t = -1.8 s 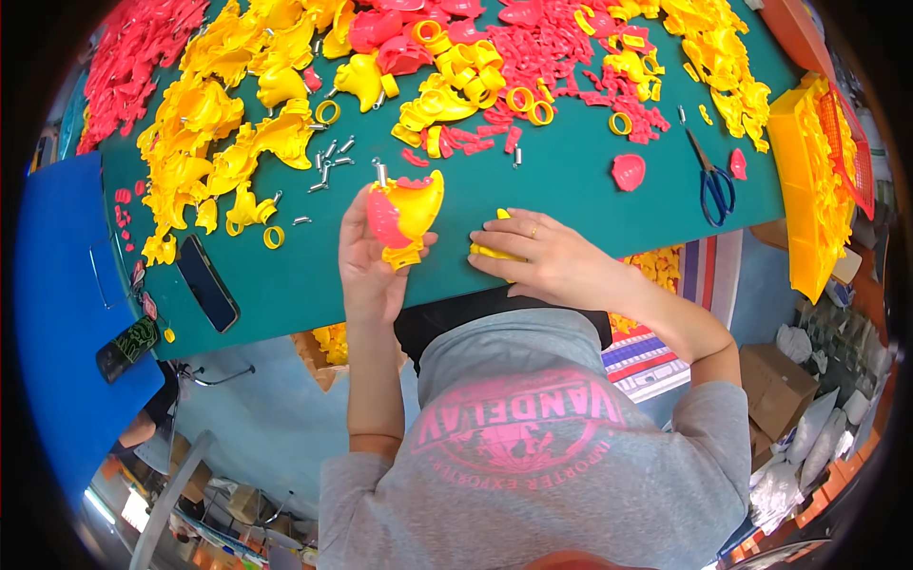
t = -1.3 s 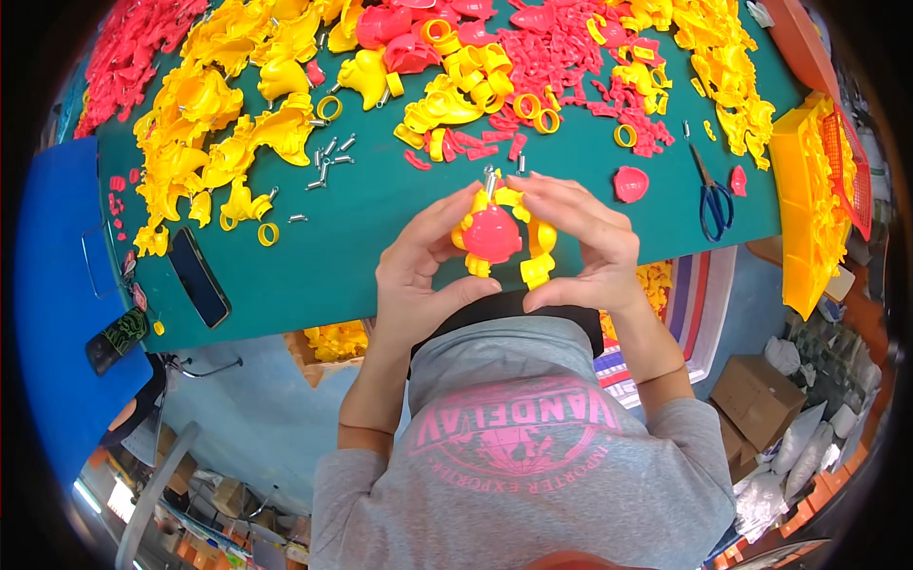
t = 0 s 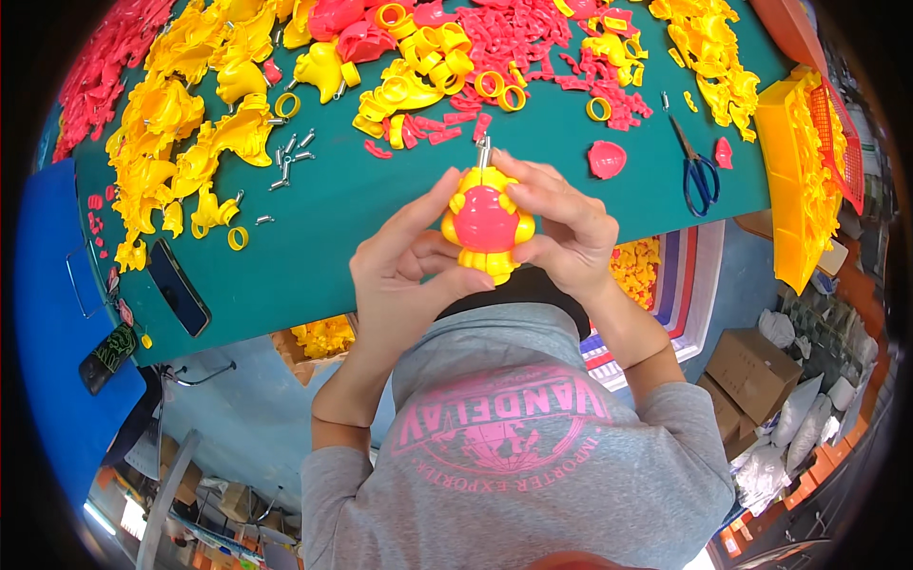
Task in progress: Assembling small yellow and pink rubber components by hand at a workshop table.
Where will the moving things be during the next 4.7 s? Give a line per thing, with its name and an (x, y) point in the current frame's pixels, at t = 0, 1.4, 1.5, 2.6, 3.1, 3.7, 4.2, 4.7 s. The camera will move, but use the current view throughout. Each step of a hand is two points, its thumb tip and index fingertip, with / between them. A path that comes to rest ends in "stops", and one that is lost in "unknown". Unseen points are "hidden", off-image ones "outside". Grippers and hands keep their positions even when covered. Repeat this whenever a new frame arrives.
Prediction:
yellow toy half with pink belly and spring: (478, 224) (499, 216) (506, 217) (524, 196) (463, 213) hidden hidden hidden
yellow toy shell half: (516, 228) (501, 195) (508, 194) (526, 175) (469, 203) hidden hidden hidden
yellow plastic ring: (512, 98) (512, 98) (512, 98) (459, 210) hidden hidden hidden hidden
yellow toy shell half: hidden hidden hidden hidden hidden hidden (209, 127) (455, 199)
left hand: (492, 278)/(450, 173) (479, 248)/(467, 194) (487, 248)/(476, 192) (463, 223)/(458, 195) (429, 230)/(420, 194) (255, 147)/(240, 135) (199, 139)/(198, 121) (438, 205)/(423, 185)
right hand: (509, 279)/(498, 193) (508, 251)/(504, 172) (513, 253)/(514, 176) (523, 222)/(529, 160) (467, 234)/(449, 185) (582, 252)/(597, 237) (607, 280)/(609, 278) (529, 103)/(540, 97)

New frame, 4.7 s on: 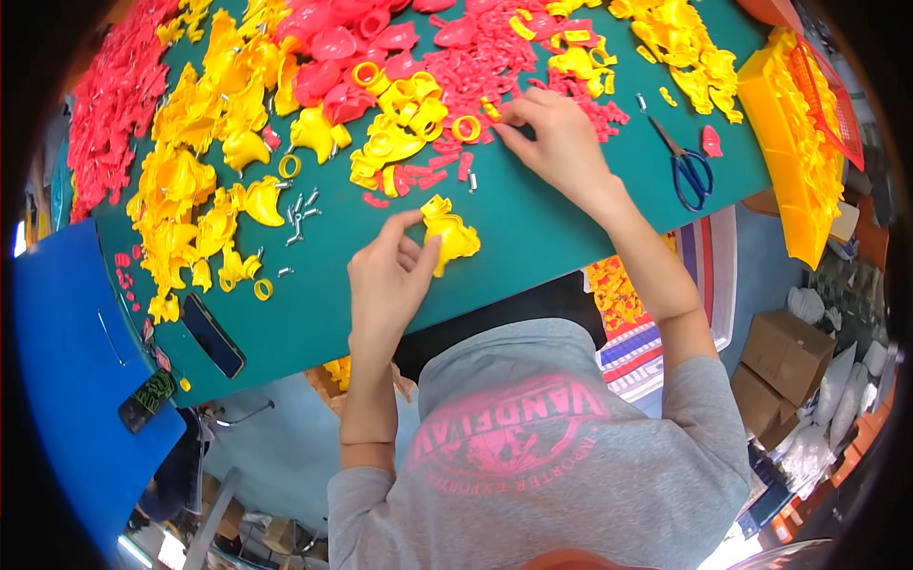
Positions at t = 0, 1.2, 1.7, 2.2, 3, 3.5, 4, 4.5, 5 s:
yellow toy shell half: (449, 235) hidden (670, 74) hidden hidden hidden hidden hidden hidden
yellow toy shell half with spring: hidden hidden hidden (204, 267) (471, 243) (475, 245) (472, 247) (467, 241) (467, 232)
small pink strip: hidden (495, 182) hidden hidden (472, 215) (480, 219) (489, 230) (492, 246) (494, 241)
pink oval belly piece: (584, 174) (584, 174) (584, 174) (584, 174) (584, 174) (584, 174) (583, 171) (459, 218) (450, 213)
left hand: (434, 243)/(419, 226) (182, 278)/(178, 282) (332, 222)/(323, 196) (213, 227)/(204, 220) (455, 282)/(462, 266) (467, 280)/(477, 265) (429, 280)/(418, 257) (428, 234)/(424, 227) (427, 226)/(424, 224)
right hand: (504, 132)/(514, 125) (509, 195)/(511, 185) (686, 94)/(683, 86) (814, 86)/(818, 92) (495, 216)/(495, 210) (500, 226)/(500, 224) (595, 173)/(603, 162) (477, 209)/(474, 197) (475, 205)/(471, 204)

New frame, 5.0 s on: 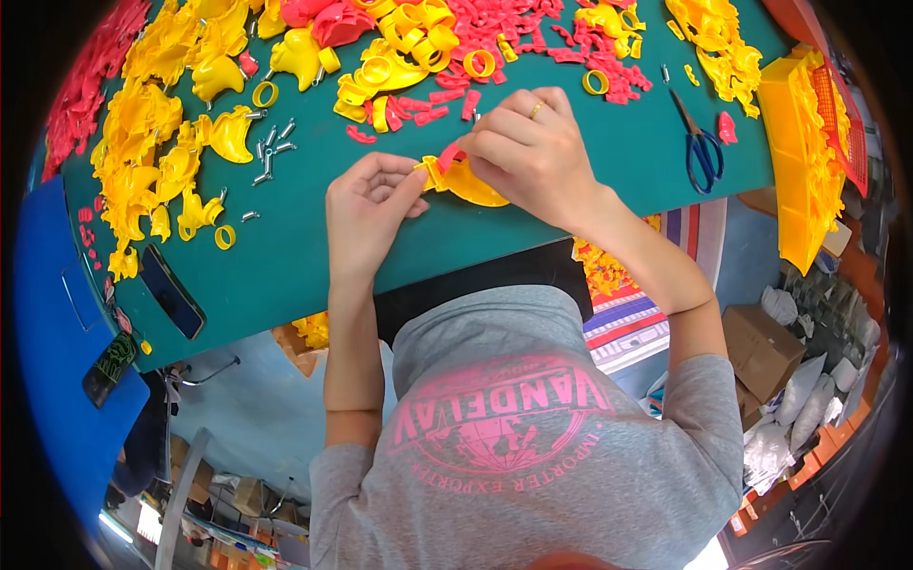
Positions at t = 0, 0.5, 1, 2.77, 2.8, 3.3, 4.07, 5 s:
yellow toy shell half with spring: (465, 181) (462, 176) (467, 176) (457, 168) (452, 165) (479, 174) (404, 158) (440, 211)
small pink strip: (495, 193) (498, 188) (501, 182) (484, 180) (482, 177) (457, 159) (410, 127) hidden
pink oval belly piece: (451, 155) (452, 157) (457, 157) (460, 148) (456, 145) (464, 154) (367, 166) (456, 209)
yellow toy shell half: hidden hidden hidden hidden hidden hidden (699, 26) (510, 216)
left hand: (421, 170)/(416, 168) (423, 167)/(419, 167) (425, 166)/(420, 168) (485, 218)/(482, 208) (484, 216)/(480, 206) (395, 205)/(389, 160) (357, 186)/(363, 127) (474, 273)/(422, 166)
right hand: (478, 151)/(476, 148) (480, 151)/(475, 145) (484, 153)/(474, 141) (505, 161)/(495, 146) (517, 160)/(511, 146) (498, 161)/(500, 149) (696, 22)/(693, 23) (503, 296)/(490, 168)

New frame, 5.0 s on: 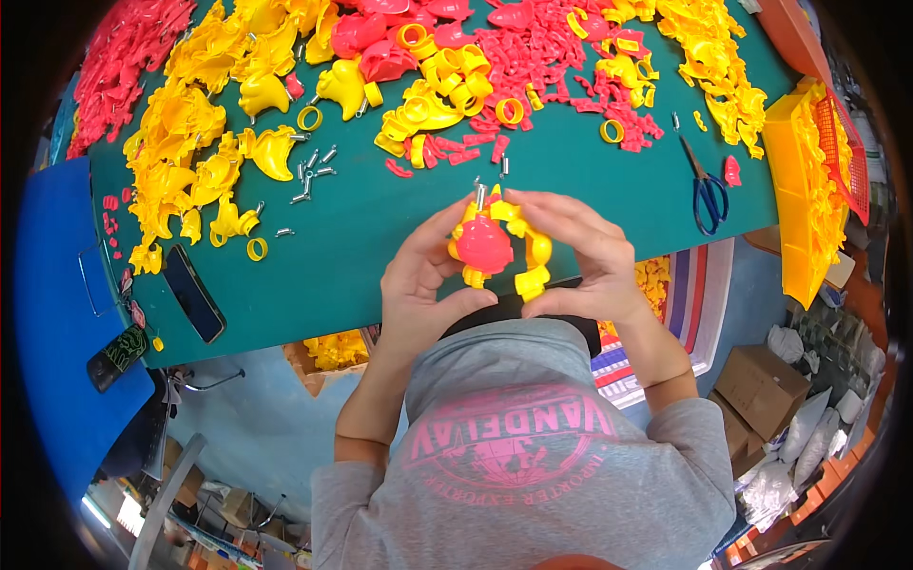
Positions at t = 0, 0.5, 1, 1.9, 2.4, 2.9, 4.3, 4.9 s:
yellow toy shell half with spring: (469, 245) (481, 250) (489, 251) (480, 235) (482, 251) (490, 254) (490, 240) (493, 242)
pink oval belly piece: (485, 244) (494, 243) (500, 243) (479, 222) (493, 236) (500, 239) (501, 227) (507, 232)
yellow toy shell half: (532, 252) (522, 249) (529, 247) (510, 226) (524, 244) (531, 248) (531, 231) (538, 236)
left hand: (496, 303)/(455, 203) (507, 299)/(467, 197) (518, 307)/(473, 202) (506, 288)/(464, 186) (501, 298)/(476, 203) (514, 307)/(483, 208) (511, 287)/(466, 187) (514, 296)/(462, 188)
right hand: (522, 325)/(518, 209) (512, 306)/(508, 215) (525, 295)/(515, 204) (525, 267)/(512, 165) (512, 312)/(513, 200) (520, 323)/(517, 210) (540, 252)/(517, 193) (538, 276)/(521, 174)

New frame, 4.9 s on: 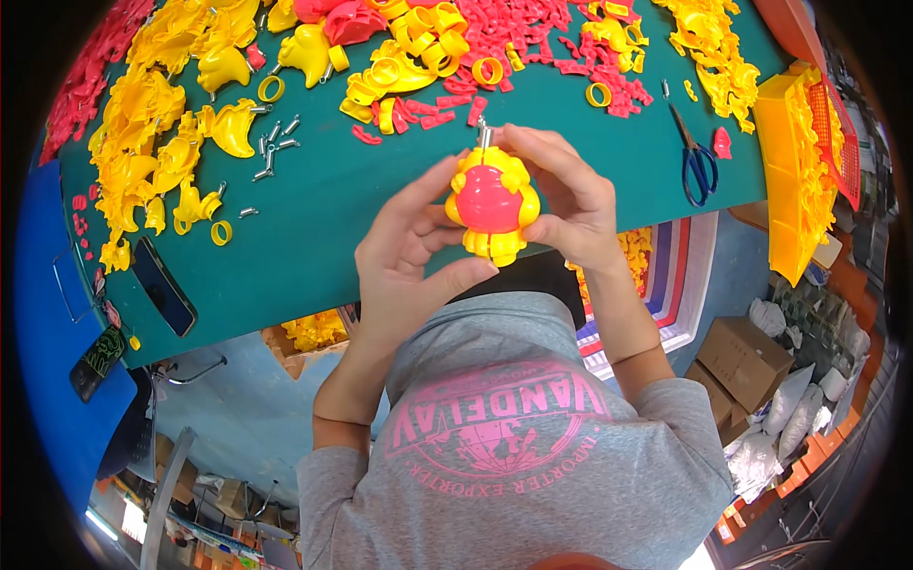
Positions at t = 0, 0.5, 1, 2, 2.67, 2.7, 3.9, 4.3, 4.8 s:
yellow toy shell half with spring: (472, 211) (468, 215) (466, 219) (489, 232) (505, 235) (500, 232) (458, 247) (450, 222) (542, 125)
pink oval belly piece: (488, 199) (491, 206) (485, 209) (495, 227) (500, 224) (495, 223) (430, 240) (441, 213) (553, 110)
yellow toy shell half: (522, 204) (528, 212) (518, 223) (527, 225) (519, 203) (517, 202) (483, 234) (459, 193) (535, 96)
left hand: (496, 270)/(437, 153) (498, 281)/(457, 165) (485, 299)/(447, 161) (505, 279)/(469, 170) (487, 257)/(463, 195) (486, 256)/(463, 195) (430, 231)/(419, 191) (429, 228)/(414, 186) (390, 122)/(380, 98)
right hand: (523, 248)/(503, 136) (524, 263)/(504, 155) (508, 270)/(505, 173) (521, 282)/(551, 170) (517, 291)/(516, 177) (517, 291)/(510, 185) (460, 272)/(459, 233) (466, 254)/(466, 195) (579, 123)/(545, 79)

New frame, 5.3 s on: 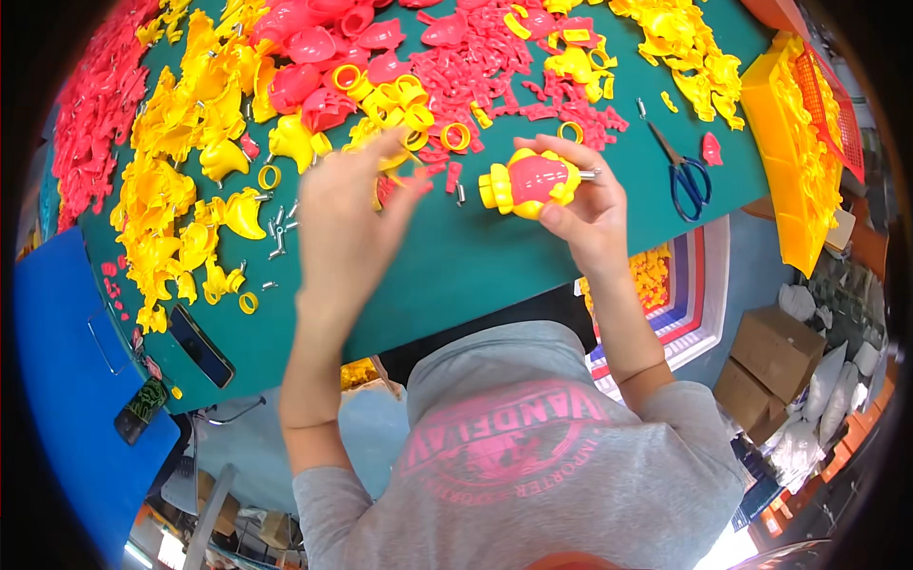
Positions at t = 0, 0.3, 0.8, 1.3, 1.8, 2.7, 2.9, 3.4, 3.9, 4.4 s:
yellow toy shell half with spring: (531, 194) (495, 240) (495, 252) hidden hidden hidden hidden hidden hidden hidden
pink oval belly piece: (536, 180) (486, 235) (488, 253) hidden hidden hidden hidden hidden hidden hidden
yellow toy shell half: (526, 160) (498, 219) (497, 238) hidden hidden hidden hidden hidden hidden hidden
yellow plastic ring: (404, 168) (464, 242) hidden hidden hidden hidden hidden hidden hidden hidden
yellow toy shell half with spring: hidden hidden hidden hidden (145, 208) (443, 250) (444, 247) (446, 250) (444, 250) (436, 250)
small pink strip: hidden hidden hidden hidden hidden (496, 59) (504, 166) (498, 180) (446, 219) (445, 227)
left hand: (422, 193)/(407, 149) (477, 257)/(460, 200) (429, 264)/(408, 225) (182, 213)/(172, 212) (124, 219)/(129, 211) (429, 281)/(416, 266) (401, 254)/(391, 240) (421, 250)/(411, 233) (425, 246)/(416, 230) (419, 291)/(402, 264)
right hand: (536, 214)/(539, 136) (494, 269)/(489, 207) (507, 283)/(492, 229) (600, 241)/(610, 241) (608, 299)/(607, 297) (505, 72)/(515, 64) (515, 170)/(524, 162) (512, 190)/(512, 181) (467, 230)/(462, 222) (594, 8)/outside

